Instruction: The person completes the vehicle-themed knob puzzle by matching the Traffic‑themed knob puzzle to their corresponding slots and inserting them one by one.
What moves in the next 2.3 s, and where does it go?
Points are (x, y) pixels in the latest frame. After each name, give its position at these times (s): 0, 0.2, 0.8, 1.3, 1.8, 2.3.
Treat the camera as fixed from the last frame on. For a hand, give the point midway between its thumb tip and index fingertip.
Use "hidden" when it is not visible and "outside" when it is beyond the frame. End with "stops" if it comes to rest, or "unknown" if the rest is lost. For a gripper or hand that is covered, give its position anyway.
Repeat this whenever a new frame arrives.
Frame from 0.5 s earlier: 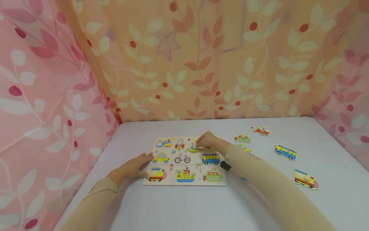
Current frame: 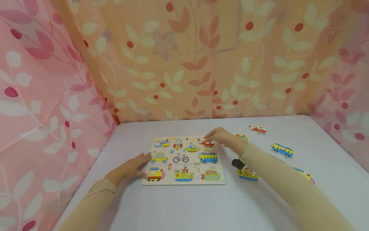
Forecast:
right hand: (205, 140) (212, 140) (229, 137) (238, 136) (246, 133) (256, 129)

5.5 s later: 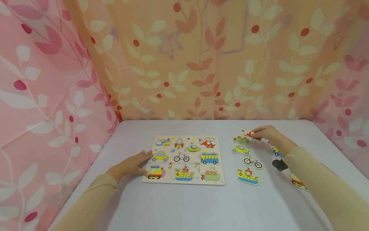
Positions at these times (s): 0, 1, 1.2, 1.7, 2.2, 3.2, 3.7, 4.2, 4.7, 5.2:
red helicopter puzzle piece: (252, 135) (237, 138) (233, 138) (224, 141) (216, 142) (208, 143) stops
right hand: (252, 133) (237, 137) (233, 137) (224, 138) (216, 140) (207, 142) (206, 143) (207, 143) (217, 136) (230, 138)

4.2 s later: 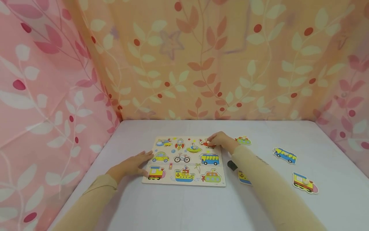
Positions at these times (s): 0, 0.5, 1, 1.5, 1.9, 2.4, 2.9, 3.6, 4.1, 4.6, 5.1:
yellow car puzzle piece: (241, 151) (241, 151) (241, 151) (241, 151) (241, 151) (241, 151) (242, 150) (238, 147) (223, 148) (210, 149) (200, 150)
right hand: (208, 143) (218, 137) (231, 138) (242, 146) (242, 149) (242, 152) (243, 152) (238, 148) (222, 147) (210, 149) (200, 151)

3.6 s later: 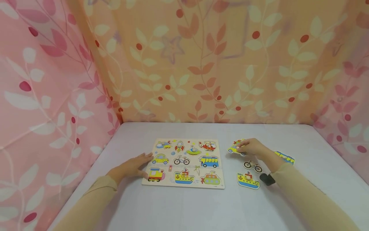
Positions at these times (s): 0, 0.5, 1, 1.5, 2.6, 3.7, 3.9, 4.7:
yellow car puzzle piece: (237, 150) (222, 150) (210, 151) (199, 152) (177, 157) (162, 158) stops
right hand: (237, 150) (221, 149) (209, 151) (200, 153) (176, 157) (160, 158) (159, 158) (163, 153)

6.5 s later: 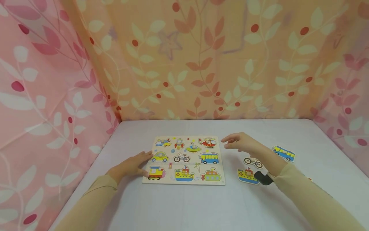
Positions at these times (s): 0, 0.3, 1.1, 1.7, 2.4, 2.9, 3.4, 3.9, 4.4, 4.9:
bicycle puzzle piece: (253, 162) (253, 162) (253, 162) (253, 162) (253, 161) (253, 162) (253, 161) (248, 156) (234, 153) (222, 152)
right hand: (222, 145) (230, 147) (248, 151) (253, 157) (252, 161) (252, 162) (251, 161) (246, 157) (232, 154) (220, 152)

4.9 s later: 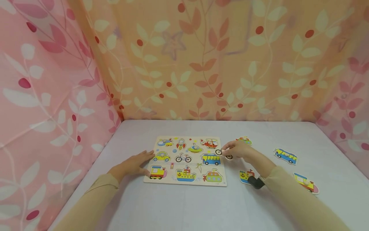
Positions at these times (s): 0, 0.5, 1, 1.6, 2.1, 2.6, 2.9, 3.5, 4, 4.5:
bicycle puzzle piece: (224, 153) (214, 153) (205, 153) (195, 155) (188, 157) (184, 157) stops
right hand: (221, 153) (211, 153) (202, 153) (192, 155) (185, 157) (181, 158) (180, 159) (182, 155) (199, 148) (218, 147)

